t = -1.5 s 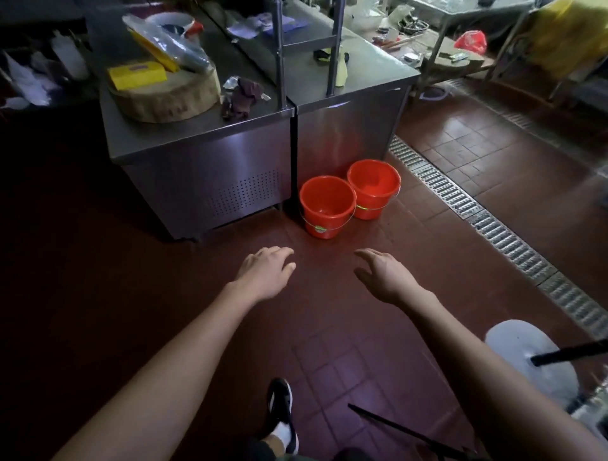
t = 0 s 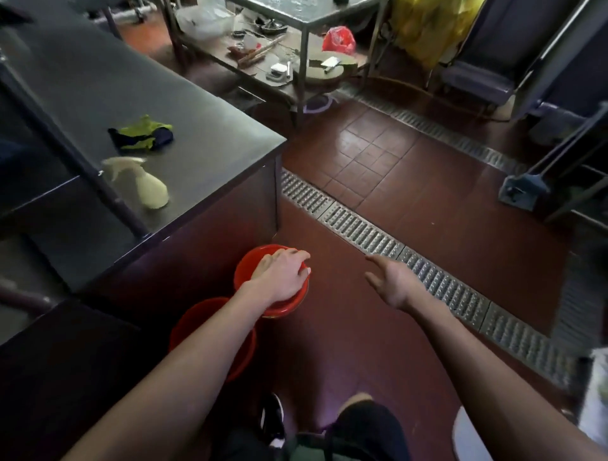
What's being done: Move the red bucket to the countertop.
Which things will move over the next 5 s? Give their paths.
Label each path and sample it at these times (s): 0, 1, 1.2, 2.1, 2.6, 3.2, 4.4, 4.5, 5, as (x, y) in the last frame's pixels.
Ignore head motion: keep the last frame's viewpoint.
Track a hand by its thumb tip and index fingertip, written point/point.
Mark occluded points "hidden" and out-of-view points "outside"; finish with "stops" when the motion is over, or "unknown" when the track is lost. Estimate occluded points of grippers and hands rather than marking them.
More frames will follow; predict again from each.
red plastic bucket: (271, 281) (271, 281) (271, 281) (271, 281) (271, 281) (271, 280) (329, 201) (337, 185) (353, 115)
left hand: (308, 266)/(308, 253) (308, 189)/(300, 189) (289, 198)/(281, 199) (297, 282)/(289, 289) (290, 304)/(280, 319) (292, 302)/(276, 315) (332, 213)/(307, 220) (341, 193)/(315, 199) (354, 112)/(334, 106)
right hand: (367, 275)/(368, 258) (355, 179)/(343, 177) (328, 177)/(319, 179) (301, 249)/(291, 254) (302, 275)/(295, 279) (303, 270)/(295, 273) (354, 174)/(342, 174) (363, 160)/(350, 160) (389, 99)/(378, 96)

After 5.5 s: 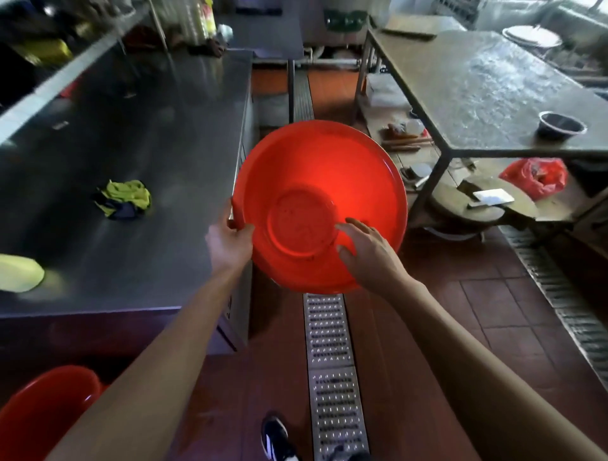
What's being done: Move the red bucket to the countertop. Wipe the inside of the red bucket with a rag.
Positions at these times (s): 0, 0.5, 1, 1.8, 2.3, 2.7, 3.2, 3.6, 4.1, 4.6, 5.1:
red plastic bucket: (319, 206) (258, 126) (201, 90) (143, 87) (123, 74) (116, 71) (110, 79) (113, 84) (119, 75) (131, 67) (136, 68)
yellow and dark gray rag: (123, 199) (123, 199) (123, 199) (123, 199) (123, 199) (123, 199) (130, 203) (136, 205) (170, 191) (185, 132) (163, 135)
left hand: (250, 228)/(242, 201) (205, 153)/(201, 127) (164, 134)/(147, 105) (127, 134)/(93, 130) (117, 124)/(84, 129) (104, 122)/(71, 127) (91, 126)/(60, 129) (89, 131)/(57, 133) (99, 124)/(76, 126) (121, 113)/(99, 114) (126, 110)/(100, 117)
right hand: (341, 246)/(338, 223) (294, 158)/(288, 141) (249, 121)/(238, 109) (191, 130)/(178, 127) (183, 152)/(168, 152) (159, 179)/(143, 177) (134, 204)/(110, 192) (146, 200)/(121, 196) (182, 177)/(163, 177) (199, 116)/(178, 105) (186, 127)/(161, 112)

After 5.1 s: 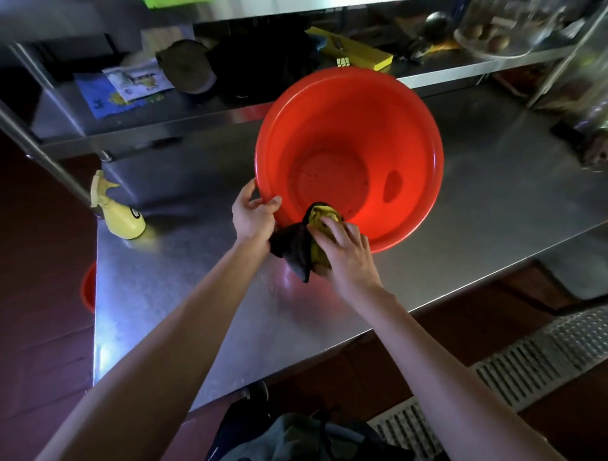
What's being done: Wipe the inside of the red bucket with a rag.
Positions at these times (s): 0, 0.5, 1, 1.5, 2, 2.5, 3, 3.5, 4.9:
red plastic bucket: (349, 162) (360, 162) (356, 159) (350, 159) (344, 150) (355, 138) (358, 136) (363, 131) (376, 138)
yellow and dark gray rag: (306, 240) (315, 240) (338, 248) (319, 247) (324, 240) (334, 222) (369, 207) (361, 204) (402, 201)
left hand: (280, 197)/(257, 181) (290, 193)/(273, 180) (286, 189)/(271, 172) (276, 183)/(263, 167) (273, 165)/(255, 158) (296, 198)/(310, 187) (302, 185)/(309, 165) (341, 189)/(336, 184) (341, 202)/(340, 189)
right hand: (320, 269)/(313, 230) (334, 265)/(332, 221) (374, 267)/(360, 228) (308, 249)/(316, 225) (326, 242)/(331, 223) (333, 221)/(340, 200) (381, 201)/(378, 183) (374, 197)/(371, 180) (428, 196)/(410, 182)

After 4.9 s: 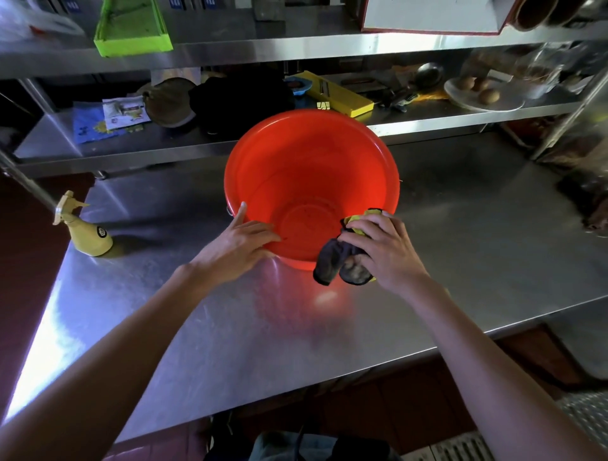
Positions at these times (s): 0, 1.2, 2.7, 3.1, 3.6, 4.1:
red plastic bucket: (312, 188) (316, 189) (328, 191) (334, 187) (337, 191) (344, 186)
yellow and dark gray rag: (345, 253) (341, 260) (359, 258) (346, 267) (361, 260) (344, 269)
left hand: (270, 249)/(274, 236) (282, 264)/(284, 249) (285, 255)/(284, 240) (315, 268)/(319, 255) (297, 258)/(296, 243) (315, 261)/(316, 264)
right hand: (361, 253)/(346, 237) (351, 260)/(340, 244) (371, 257)/(358, 243) (356, 261)/(343, 244) (376, 259)/(361, 245) (359, 263)/(345, 245)

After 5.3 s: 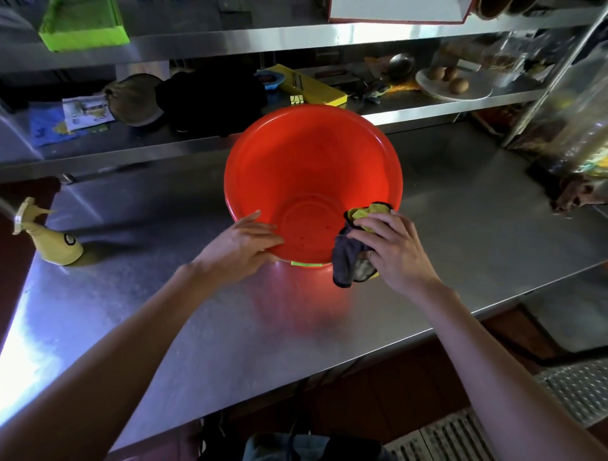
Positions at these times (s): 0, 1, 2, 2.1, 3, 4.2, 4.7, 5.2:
red plastic bucket: (313, 185) (313, 189) (337, 212) (340, 216) (341, 250) (345, 250) (345, 248) (363, 265)
yellow and dark gray rag: (357, 247) (357, 257) (343, 308) (340, 317) (295, 316) (318, 309) (284, 311) (346, 329)
left hand: (279, 255)/(276, 240) (281, 258)/(283, 244) (266, 260)/(252, 213) (266, 266)/(254, 218) (245, 287)/(240, 251) (252, 277)/(247, 244) (247, 270)/(247, 241) (265, 270)/(273, 242)
right hand: (373, 247)/(354, 233) (369, 263)/(355, 246) (338, 296)/(330, 285) (330, 299)/(324, 289) (284, 304)/(278, 279) (298, 301)/(300, 279) (263, 295)/(266, 269) (323, 319)/(323, 296)

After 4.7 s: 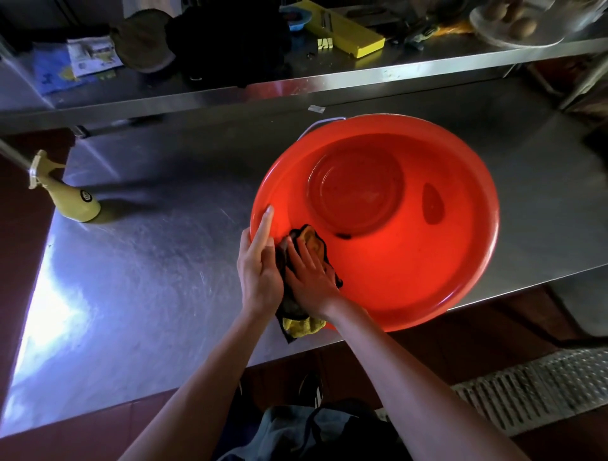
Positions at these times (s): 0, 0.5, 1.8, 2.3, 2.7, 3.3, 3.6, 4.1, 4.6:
red plastic bucket: (374, 221) (394, 241) (248, 199) (245, 209) (256, 210) (306, 213) (315, 212) (315, 211) (332, 215)
yellow and dark gray rag: (303, 283) (366, 304) (219, 283) (225, 301) (249, 292) (312, 273) (280, 288) (290, 297) (336, 277)
left hand: (265, 239)/(266, 208) (285, 241)/(295, 210) (167, 241)/(118, 204) (148, 243)/(116, 210) (157, 246)/(121, 209) (199, 251)/(177, 204) (210, 254)/(186, 211) (209, 246)/(187, 209) (229, 237)/(210, 199)
right hand: (282, 265)/(285, 237) (343, 293)/(343, 268) (219, 311)/(198, 260) (208, 283)/(207, 263) (237, 280)/(225, 262) (291, 267)/(292, 249) (253, 276)/(250, 261) (281, 300)/(270, 289) (306, 282)/(305, 260)

